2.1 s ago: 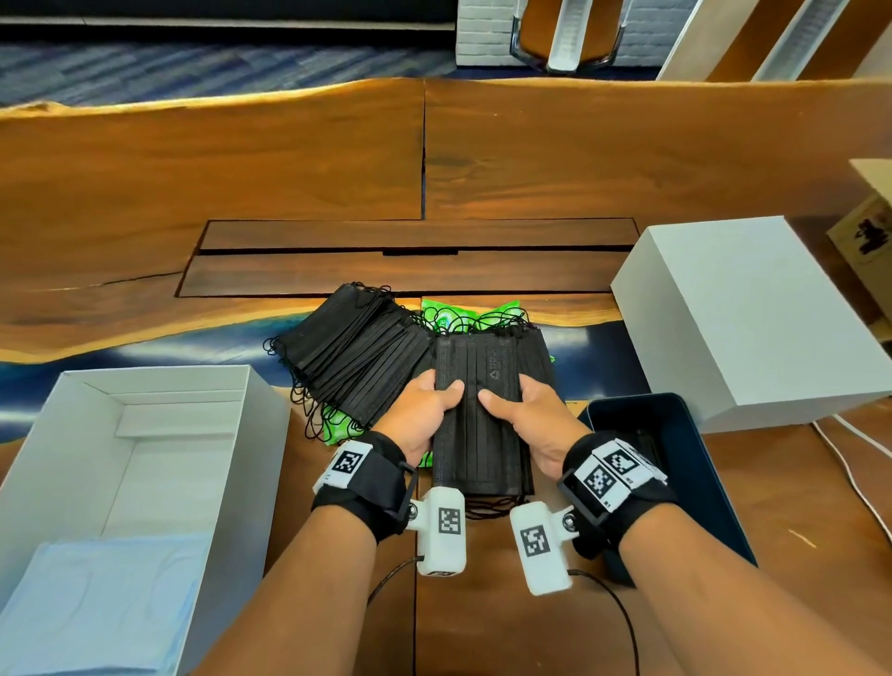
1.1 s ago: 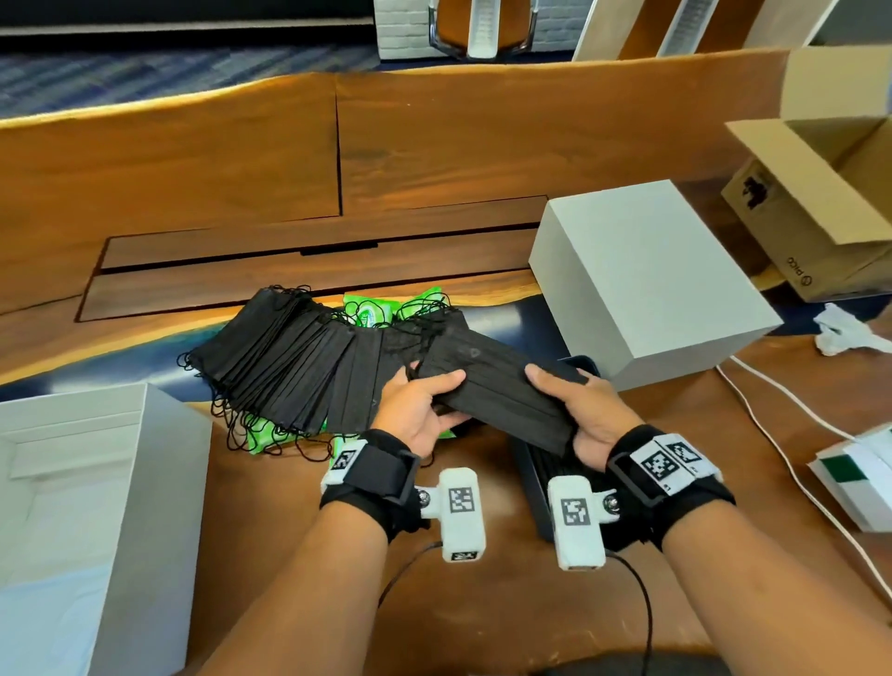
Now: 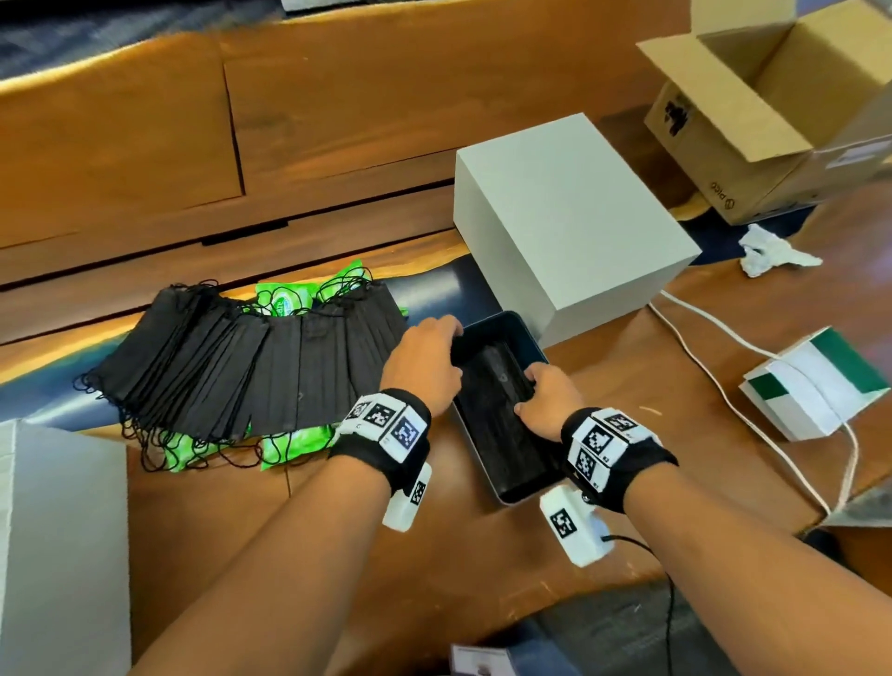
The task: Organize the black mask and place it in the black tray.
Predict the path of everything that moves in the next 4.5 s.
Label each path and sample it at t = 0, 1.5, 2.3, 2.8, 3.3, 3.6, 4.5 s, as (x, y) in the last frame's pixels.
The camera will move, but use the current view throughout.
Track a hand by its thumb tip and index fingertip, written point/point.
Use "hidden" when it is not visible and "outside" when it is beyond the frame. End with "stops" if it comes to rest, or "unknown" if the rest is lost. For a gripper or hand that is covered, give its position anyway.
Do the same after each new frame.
stack of black masks: (502, 415) hidden hidden hidden hidden hidden (453, 364)
stack of black masks: (341, 355) (351, 353) (361, 346) (328, 342) (328, 367) (324, 371) (314, 372)
left hand: (456, 366)/(460, 332) (312, 371)/(303, 359) (278, 371)/(256, 346) (277, 369)/(282, 350) (272, 337)/(289, 347) (283, 370)/(295, 361) (279, 349)/(285, 346)
right hand: (521, 401)/(521, 385) (337, 329)/(356, 312) (373, 297)/(379, 295) (311, 313)/(310, 308) (298, 340)/(324, 342) (300, 341)/(294, 351) (280, 353)/(289, 351)

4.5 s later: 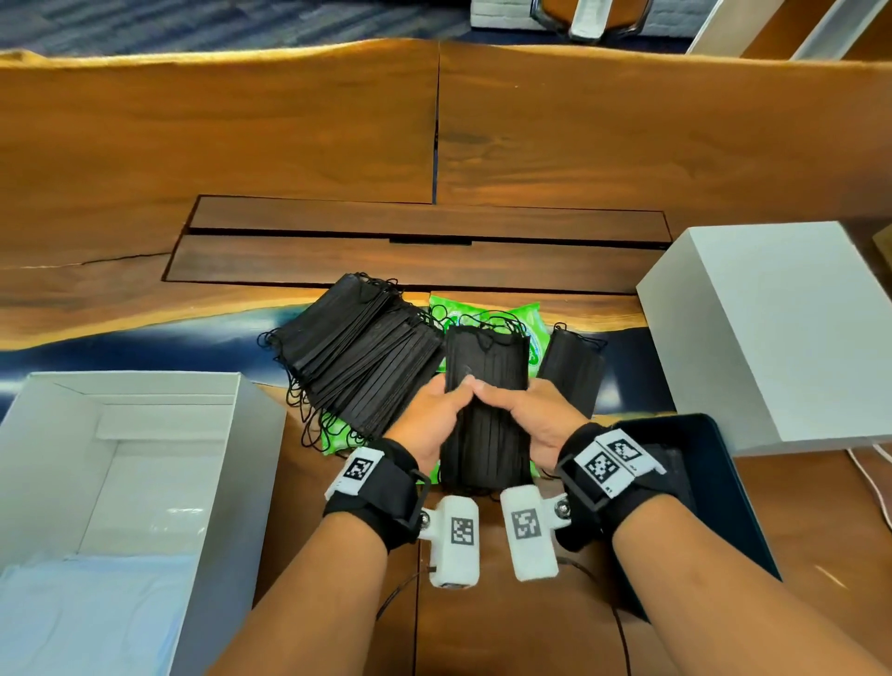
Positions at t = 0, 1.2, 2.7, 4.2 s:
stack of black masks: (485, 408) (485, 415) (475, 419) (516, 438)
left hand: (471, 380)/(478, 380) (473, 377)/(474, 387) (441, 381)/(447, 384) (504, 405)/(508, 398)
right hand: (474, 387)/(476, 384) (470, 420)/(470, 400) (508, 404)/(515, 381) (529, 443)/(522, 427)

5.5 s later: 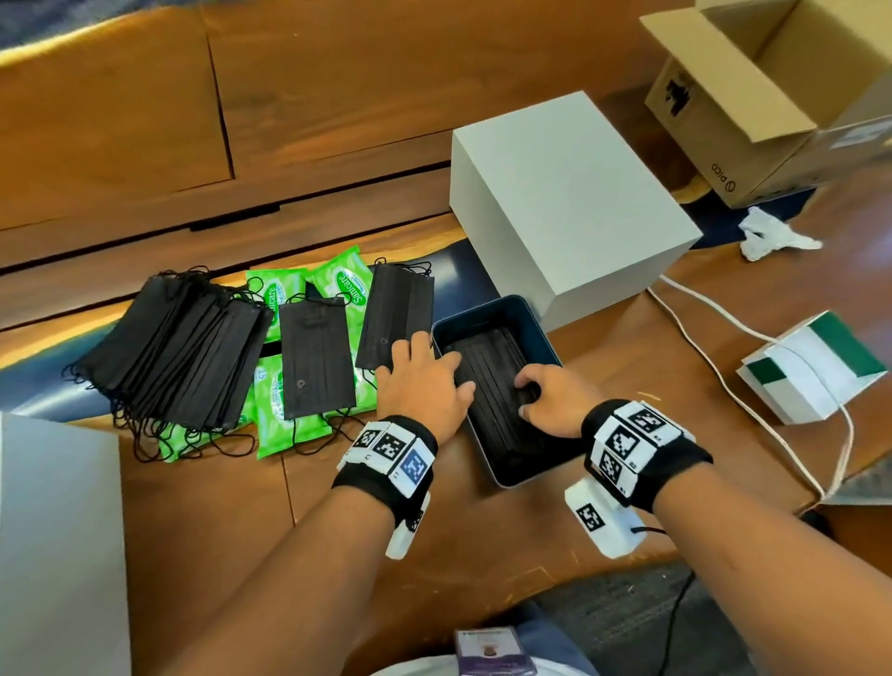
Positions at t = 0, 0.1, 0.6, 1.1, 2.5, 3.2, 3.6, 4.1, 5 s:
stack of black masks: (502, 394) (500, 393) (496, 378) stops
stack of black masks: (396, 315) (396, 315) (396, 315) (390, 307) (357, 340) (330, 364) (331, 364) (321, 372) (313, 418)
left hand: (472, 380)/(456, 356) (472, 381)/(457, 354) (473, 385)/(455, 358) (409, 378)/(404, 346) (322, 340)/(337, 320) (297, 344)/(288, 345) (294, 344)/(282, 326) (272, 349)/(284, 329) (239, 399)/(263, 397)
right hand: (522, 406)/(513, 388) (513, 397)/(513, 390) (485, 431)/(495, 436) (390, 329)/(395, 334) (361, 322)/(358, 332) (325, 350)/(337, 351) (320, 345)/(344, 326) (299, 347)/(304, 350) (282, 416)/(288, 398)

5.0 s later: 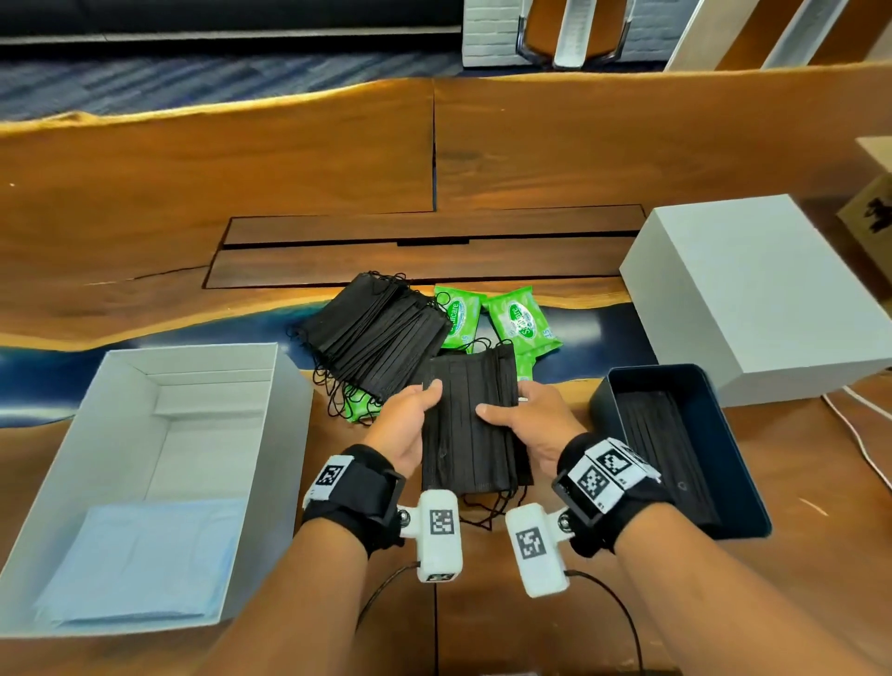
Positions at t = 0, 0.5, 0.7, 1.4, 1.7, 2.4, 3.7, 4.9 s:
stack of black masks: (472, 421) (467, 413) (460, 411) (485, 380) (496, 421) (577, 431) (649, 461) (672, 431)
left hand: (443, 384)/(453, 389) (430, 360)/(454, 379) (432, 358)/(436, 372) (439, 352)/(436, 342) (473, 392)/(467, 384) (560, 395)/(547, 371) (637, 415)/(639, 382) (380, 314)/(369, 297)
right hand: (476, 408)/(484, 394) (448, 392)/(445, 391) (449, 398)/(447, 399) (505, 394)/(504, 372) (511, 408)/(511, 396) (623, 438)/(627, 423) (676, 445)/(676, 450) (437, 351)/(436, 360)

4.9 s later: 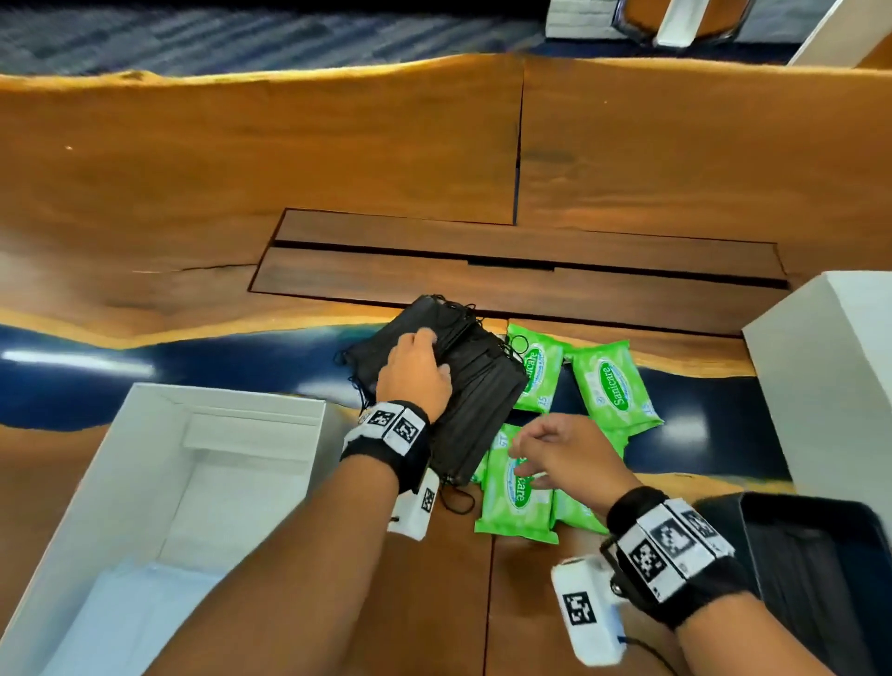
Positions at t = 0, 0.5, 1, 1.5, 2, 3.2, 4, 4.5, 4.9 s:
stack of black masks: (467, 383) (456, 388) (446, 367) (444, 350) (498, 426) (560, 466) (575, 459) (597, 449) (590, 428)
left hand: (446, 362)/(434, 337) (439, 347)/(433, 343) (420, 327)/(420, 336) (413, 318)/(426, 324) (476, 368)/(493, 374) (540, 406)/(538, 411) (514, 426)/(489, 388) (555, 397)/(546, 360) (540, 437)/(535, 419)
right hand: (517, 434)/(514, 445) (456, 359)/(453, 348) (440, 348)/(438, 334) (423, 327)/(452, 316) (515, 390)/(525, 382) (559, 453)/(563, 427) (605, 477)/(606, 446) (622, 468)/(612, 424) (645, 417)/(641, 389)

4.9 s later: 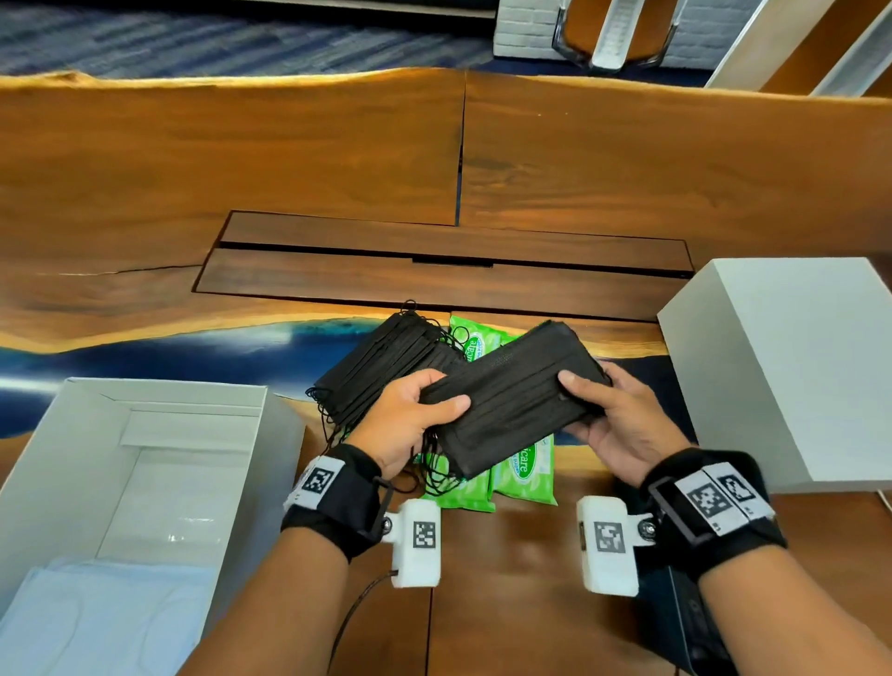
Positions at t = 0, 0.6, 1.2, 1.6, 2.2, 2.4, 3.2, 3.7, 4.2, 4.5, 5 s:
stack of black masks: (513, 397) (492, 423) (485, 419) (491, 426) (492, 389) (502, 400) (637, 535) (716, 578) (713, 540) (714, 537) (716, 588)
left hand: (469, 407)/(465, 392) (479, 370)/(475, 372) (466, 364)/(471, 373) (469, 380)/(468, 391) (453, 395)/(443, 364) (464, 393)/(455, 373) (618, 442)/(604, 424) (702, 539)/(702, 516) (691, 576)/(693, 529) (685, 567)/(692, 518) (680, 522)/(684, 512)
right hand: (557, 383)/(557, 361) (507, 370)/(504, 356) (502, 381)/(490, 377) (509, 387)/(495, 383) (544, 390)/(544, 382) (532, 393)/(533, 386) (658, 517)/(647, 488) (727, 575)/(749, 556) (701, 607)/(713, 595) (696, 597)/(714, 605) (681, 549)/(696, 557)

